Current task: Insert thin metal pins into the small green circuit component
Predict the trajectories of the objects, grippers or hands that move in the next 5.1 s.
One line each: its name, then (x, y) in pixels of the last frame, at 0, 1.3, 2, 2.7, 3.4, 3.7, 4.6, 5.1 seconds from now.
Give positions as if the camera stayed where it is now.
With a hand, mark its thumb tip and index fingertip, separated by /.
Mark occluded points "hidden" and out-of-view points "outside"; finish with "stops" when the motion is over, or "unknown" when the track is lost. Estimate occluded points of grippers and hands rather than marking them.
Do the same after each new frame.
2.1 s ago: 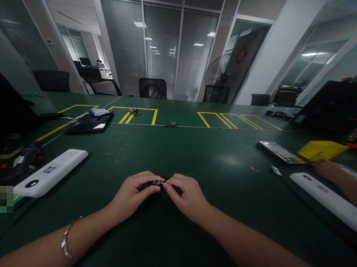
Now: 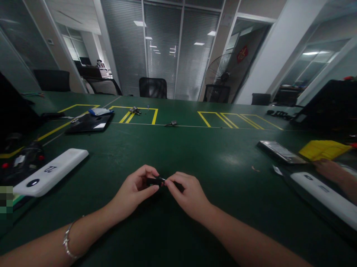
small green circuit board: hidden hidden (154, 177) (156, 179) (156, 181) (157, 181) (157, 183) (161, 181)
left hand: (159, 186)/(159, 177) (156, 179)/(163, 168) (159, 183)/(163, 174) (157, 182)/(164, 177) (159, 184)/(165, 180) (159, 185)/(165, 180) (160, 188)/(160, 174) (160, 183)/(158, 177)

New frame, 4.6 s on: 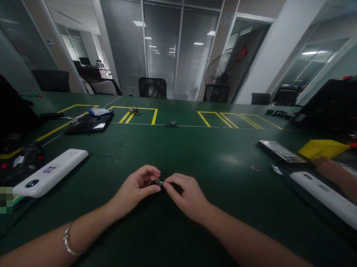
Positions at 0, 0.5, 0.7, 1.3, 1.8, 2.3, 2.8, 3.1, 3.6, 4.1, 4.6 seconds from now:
small green circuit board: (157, 182) (161, 180) (161, 180) (157, 175) (155, 178) (156, 179) hidden hidden hidden hidden hidden
small black plastic housing: (156, 183) (160, 181) (160, 181) (157, 178) (157, 179) (157, 181) hidden hidden hidden (164, 192) (160, 188)
left hand: (160, 187)/(160, 174) (159, 183)/(158, 177) (157, 180)/(164, 176) (157, 180)/(162, 174) (157, 182)/(161, 177) (158, 184)/(161, 178) (160, 187)/(165, 186) (164, 200)/(170, 202) (164, 196)/(165, 194) (162, 202)/(163, 195) (154, 190)/(165, 185)
right hand: (165, 185)/(163, 189) (165, 187)/(162, 190) (164, 188)/(161, 190) (166, 184)/(163, 188) (167, 183)/(166, 188) (167, 183)/(164, 189) (168, 180)/(165, 186) (168, 181)/(166, 188) (167, 183)/(164, 186) (174, 198)/(163, 189) (168, 194)/(165, 187)

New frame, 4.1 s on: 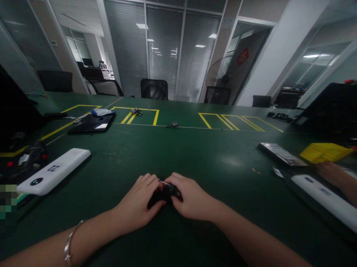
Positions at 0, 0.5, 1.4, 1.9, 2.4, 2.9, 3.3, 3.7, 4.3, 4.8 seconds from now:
small black plastic housing: (166, 193) (162, 189) (163, 182) (162, 184) (161, 185) (162, 185) (161, 186) (162, 186) (163, 182) (163, 181)
small screwdriver with green and black handle: (174, 189) (174, 188) (180, 183) (177, 189) (177, 189) (178, 188) stops
left hand: (164, 203)/(165, 196) (156, 191)/(167, 186) (162, 192)/(165, 175) (163, 195)/(166, 179) (164, 195)/(166, 180) (164, 189)/(167, 180) (161, 191)/(167, 181) (161, 189)/(167, 181) (161, 183)/(167, 179) (161, 183)/(168, 173)
right hand: (175, 199)/(165, 190) (169, 196)/(166, 188) (172, 184)/(169, 178) (168, 190)/(165, 183) (167, 192)/(163, 183) (168, 189)/(162, 183) (169, 189)/(161, 183) (169, 187)/(163, 182) (172, 179)/(166, 184) (170, 182)/(168, 187)

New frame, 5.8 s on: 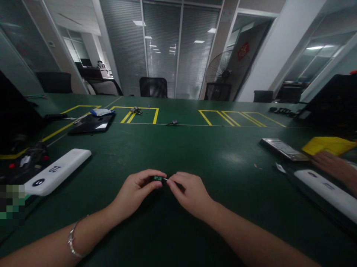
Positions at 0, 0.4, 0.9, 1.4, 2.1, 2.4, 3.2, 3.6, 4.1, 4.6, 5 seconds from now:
small black plastic housing: (159, 180) (159, 181) (160, 174) (162, 183) (157, 178) (159, 180) hidden hidden hidden (161, 187) (163, 179)
left hand: (161, 183)/(166, 176) (162, 185)/(167, 178) (159, 176)/(165, 168) (164, 190)/(170, 176) (160, 182)/(164, 177) (160, 182)/(165, 178) (163, 188)/(168, 191) (166, 194)/(169, 200) (167, 195)/(165, 186) (162, 193)/(165, 183) (163, 187)/(166, 172)
right hand: (169, 182)/(170, 190) (169, 184)/(169, 191) (169, 183)/(166, 189) (169, 185)/(168, 192) (169, 180)/(172, 189) (169, 182)/(172, 191) (171, 176)/(173, 186) (171, 177)/(172, 187) (175, 193)/(166, 186) (171, 197)/(168, 189) (171, 186)/(169, 183)

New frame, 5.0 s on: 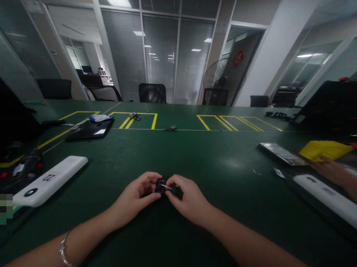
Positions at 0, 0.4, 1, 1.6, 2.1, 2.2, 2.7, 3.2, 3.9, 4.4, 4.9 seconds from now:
small green circuit board: hidden hidden (164, 212) (164, 212) (162, 204) (162, 197) (164, 192) (163, 193) (161, 188) (157, 189) (155, 190)
small black plastic housing: (160, 187) (161, 193) (159, 190) (153, 177) (155, 179) (156, 181) (160, 191) (159, 193) (159, 187) (160, 189) (159, 191)
small screwdriver with green and black handle: (175, 191) (174, 192) (174, 193) (172, 199) (173, 198) (174, 197) (176, 194) (176, 193) (177, 190) (179, 190) (176, 188)
left hand: (160, 195)/(163, 179) (164, 205)/(164, 191) (161, 199)/(161, 186) (155, 185)/(154, 172) (156, 187)/(157, 173) (158, 190)/(159, 175) (161, 201)/(166, 185) (162, 204)/(163, 187) (160, 194)/(164, 183) (157, 194)/(162, 184) (156, 195)/(160, 186)
right hand: (168, 194)/(167, 191) (165, 194)/(165, 191) (160, 204)/(158, 190) (169, 221)/(160, 204) (164, 218)/(162, 200) (163, 209)/(165, 194) (166, 200)/(171, 190) (164, 201)/(166, 189) (165, 195)/(163, 186) (169, 189)/(163, 184) (168, 191)/(163, 188)

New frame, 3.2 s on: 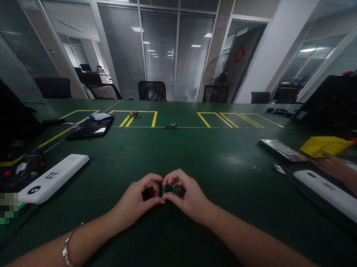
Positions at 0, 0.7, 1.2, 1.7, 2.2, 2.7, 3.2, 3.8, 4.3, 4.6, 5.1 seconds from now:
small green circuit board: (165, 189) (162, 185) (159, 186) (156, 187) (156, 179) (153, 179) (151, 177) (152, 179) stops
small black plastic housing: (161, 189) (160, 184) (161, 186) (160, 188) (159, 180) (154, 179) (152, 178) (153, 181) stops
small screwdriver with green and black handle: (177, 189) (178, 186) (180, 186) (177, 184) (172, 182) (172, 183) (173, 183) (172, 186) stops
left hand: (164, 200)/(164, 184) (161, 191)/(165, 180) (158, 191)/(163, 181) (157, 191)/(161, 183) (157, 182)/(161, 172) (157, 182)/(162, 175) (155, 181)/(160, 174) (156, 183)/(161, 177) (156, 184)/(161, 180) stops
right hand: (165, 197)/(167, 185) (166, 191)/(164, 183) (170, 186)/(164, 180) (169, 188)/(164, 185) (168, 187)/(163, 178) (169, 189)/(160, 178) (170, 188)/(161, 177) (170, 191)/(159, 181) (169, 192)/(159, 183) stops

